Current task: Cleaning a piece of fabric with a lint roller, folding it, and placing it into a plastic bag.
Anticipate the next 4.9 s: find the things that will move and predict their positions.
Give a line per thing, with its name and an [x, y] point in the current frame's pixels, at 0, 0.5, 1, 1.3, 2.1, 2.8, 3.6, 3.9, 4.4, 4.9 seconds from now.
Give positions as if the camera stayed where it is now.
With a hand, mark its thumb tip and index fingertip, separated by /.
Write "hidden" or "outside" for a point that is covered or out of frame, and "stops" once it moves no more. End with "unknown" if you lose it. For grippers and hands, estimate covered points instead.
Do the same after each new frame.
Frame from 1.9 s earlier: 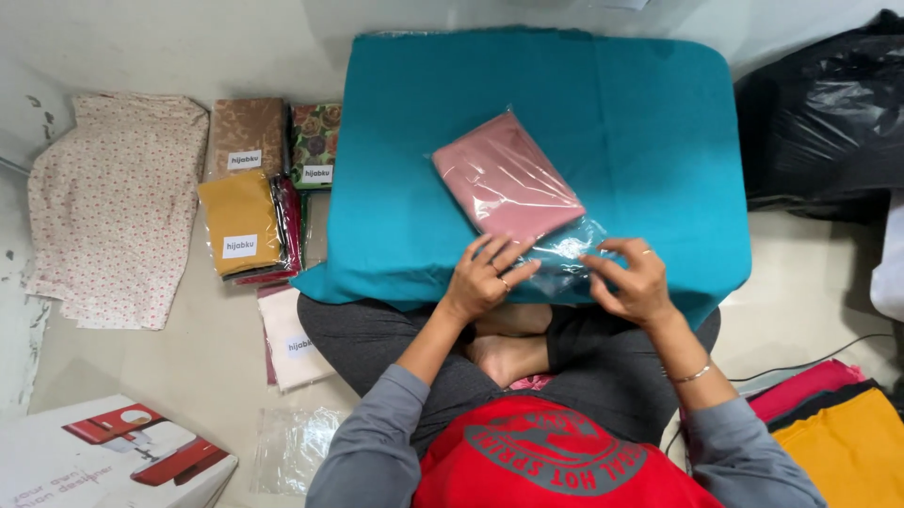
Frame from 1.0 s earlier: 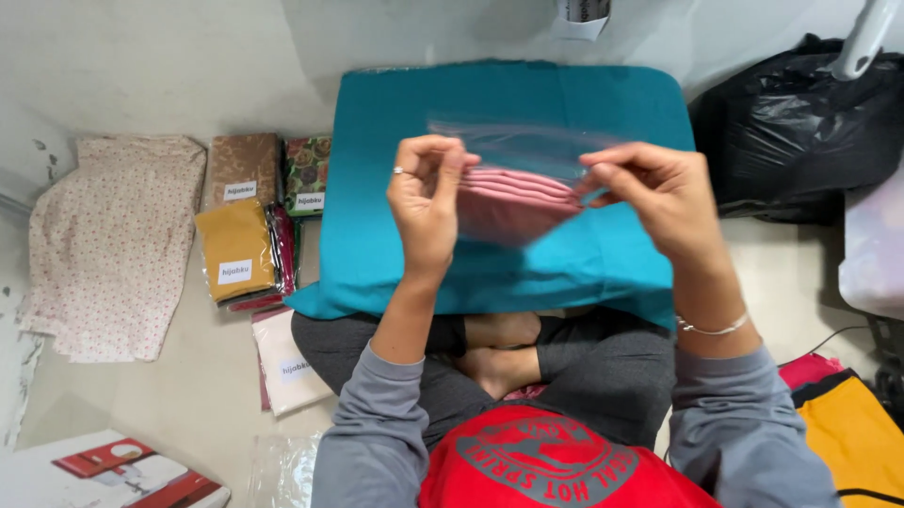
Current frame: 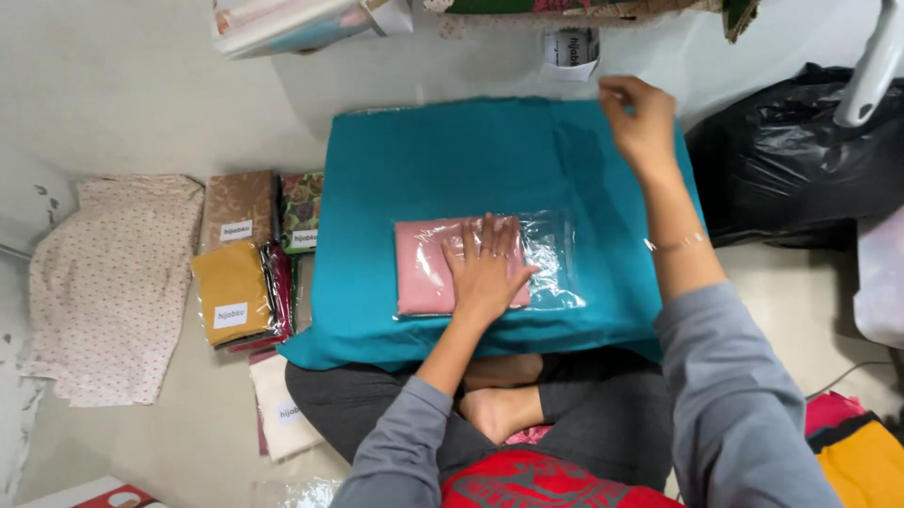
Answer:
white hijabku label card: hidden hidden hidden [567, 124] [616, 258] [586, 289] [491, 286] [490, 284] [457, 268] [435, 256]
left hand: [534, 266]/[509, 217] [534, 280]/[517, 227] [531, 278]/[515, 227] [542, 287]/[521, 228] [557, 311]/[564, 291] [555, 305]/[552, 267] [568, 333]/[568, 316] [573, 332]/[569, 322] [572, 333]/[569, 313] [576, 337]/[571, 323]
right hand: [601, 92]/[602, 83] [559, 64]/[586, 41] [576, 50]/[576, 43] [587, 124]/[587, 117] [617, 272]/[617, 261] [593, 282]/[595, 281] [521, 299]/[513, 280] [524, 300]/[505, 281] [489, 299]/[469, 275] [468, 295]/[448, 270]

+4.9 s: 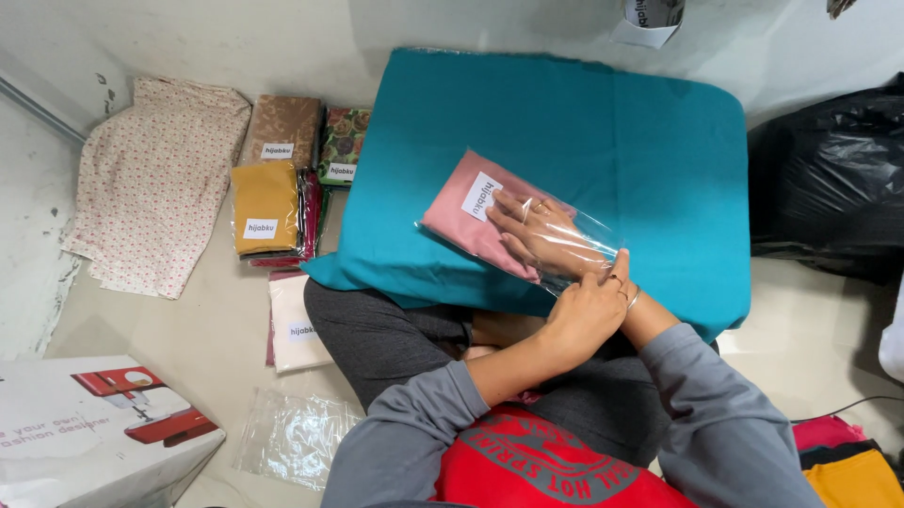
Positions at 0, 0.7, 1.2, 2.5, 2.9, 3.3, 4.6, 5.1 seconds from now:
folded pink fabric in clear plastic bag: [504, 219] [503, 220] [511, 220] [567, 161] [560, 170] [549, 208] stops
white hijabku label card: [482, 195] [479, 192] [483, 193] [541, 209] hidden hidden hidden hidden
left hand: [610, 300]/[607, 286] [553, 218]/[549, 176] [561, 226]/[566, 178] [526, 91]/[537, 89] [512, 202]/[512, 194] [495, 285]/[505, 275] [544, 240]/[542, 213] [552, 205]/[545, 167]
right hand: [507, 240]/[492, 212] [511, 245]/[498, 214] [612, 271]/[601, 247] [657, 115]/[655, 109] [630, 210]/[628, 205] [589, 292]/[585, 278] [588, 235]/[600, 206] [553, 188]/[554, 156]

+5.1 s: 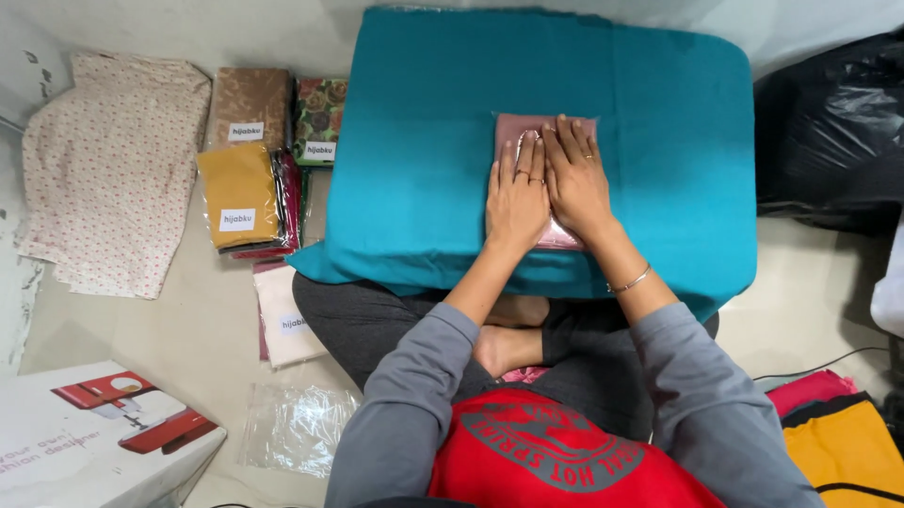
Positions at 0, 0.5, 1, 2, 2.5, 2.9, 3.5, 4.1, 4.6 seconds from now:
folded pink fabric in clear plastic bag: [545, 181] [545, 176] [544, 176] [548, 184] [549, 173] [567, 168] [547, 182] [289, 219] [271, 322]
white hijabku label card: hidden hidden hidden hidden hidden [547, 223] [529, 202] [290, 276] [282, 351]
left hand: [546, 180]/[538, 140] [544, 174]/[535, 136] [544, 173]/[535, 137] [547, 217]/[546, 169] [515, 243]/[517, 205] [520, 101]/[520, 105] [516, 173]/[513, 154] [256, 224]/[245, 216] [231, 296]/[229, 300]
right hand: [547, 163]/[547, 128] [546, 158]/[544, 123] [545, 158]/[543, 125] [572, 267]/[574, 238] [592, 221]/[596, 213] [642, 100]/[650, 75] [604, 180]/[614, 144] [565, 184]/[556, 167] [555, 196]/[549, 190]

